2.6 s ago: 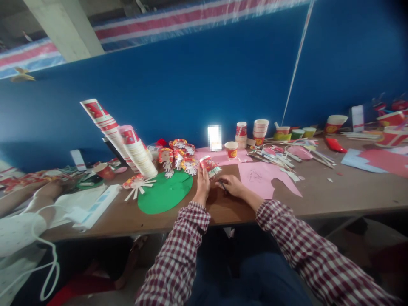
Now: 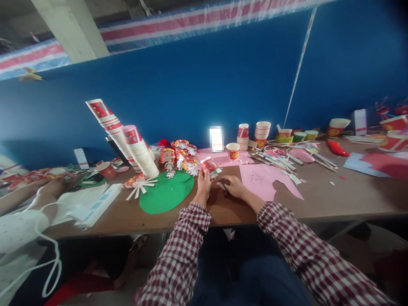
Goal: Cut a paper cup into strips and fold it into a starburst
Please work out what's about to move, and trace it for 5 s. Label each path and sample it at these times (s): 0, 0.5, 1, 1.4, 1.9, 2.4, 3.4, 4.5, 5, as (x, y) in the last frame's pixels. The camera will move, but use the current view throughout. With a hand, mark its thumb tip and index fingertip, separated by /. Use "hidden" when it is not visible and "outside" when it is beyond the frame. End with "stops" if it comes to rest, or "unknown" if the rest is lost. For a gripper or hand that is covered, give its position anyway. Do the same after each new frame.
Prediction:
red and white paper cup: (208, 168) (204, 167) (199, 170) (198, 170) (199, 170) (200, 170) (201, 167) (204, 166) (207, 167)

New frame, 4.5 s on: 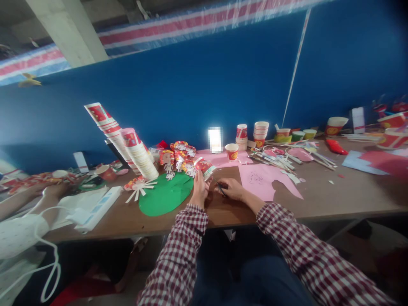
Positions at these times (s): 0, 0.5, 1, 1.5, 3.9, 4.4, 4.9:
red and white paper cup: (203, 167) (206, 169) (206, 169) (206, 168) (215, 171) (216, 171) (210, 170)
left hand: (200, 169)/(205, 169) (202, 169)/(206, 169) (202, 169)/(207, 169) (202, 170)/(207, 170) (211, 172)/(209, 168) (213, 172)/(209, 167) unknown

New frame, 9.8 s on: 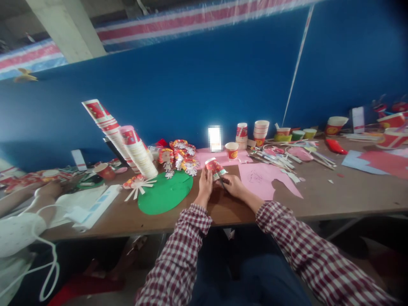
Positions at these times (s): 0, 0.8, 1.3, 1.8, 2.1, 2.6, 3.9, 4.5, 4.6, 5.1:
red and white paper cup: (215, 169) (215, 170) (210, 168) (213, 168) (214, 169) (211, 171) (210, 172) (199, 169) (200, 169) (204, 170)
left hand: (212, 171)/(207, 164) (210, 170)/(206, 165) (207, 168)/(207, 168) (209, 168)/(209, 168) (207, 168)/(208, 169) (202, 167)/(210, 169) (203, 167)/(207, 167) (191, 168)/(196, 164) (192, 168)/(197, 164) (196, 167)/(202, 165)

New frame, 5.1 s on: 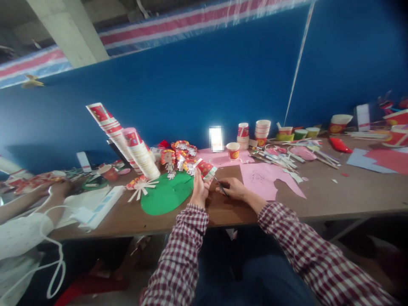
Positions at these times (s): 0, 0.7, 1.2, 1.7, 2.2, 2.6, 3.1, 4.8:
red and white paper cup: (205, 170) (205, 170) (206, 170) (206, 170) (207, 171) (211, 171) (211, 171) (215, 171)
left hand: (197, 167)/(203, 165) (197, 167)/(203, 165) (197, 168)/(203, 165) (198, 167)/(204, 166) (198, 168)/(202, 165) (203, 168)/(205, 165) (203, 168)/(206, 165) (211, 169)/(210, 165)

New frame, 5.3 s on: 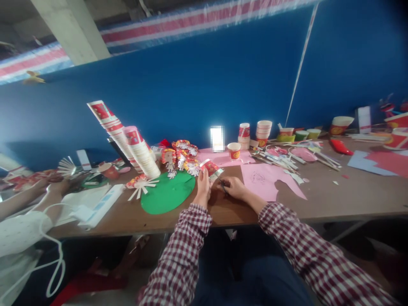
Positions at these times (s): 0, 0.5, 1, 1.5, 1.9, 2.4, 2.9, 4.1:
red and white paper cup: (212, 171) (209, 171) (210, 171) (209, 171) (210, 170) (200, 170) stops
left hand: (206, 168)/(209, 167) (206, 168)/(206, 168) (200, 169)/(207, 168) (203, 168)/(207, 167) (200, 167)/(209, 168) (192, 171)/(200, 167) (188, 173)/(199, 167) (189, 173)/(198, 167)

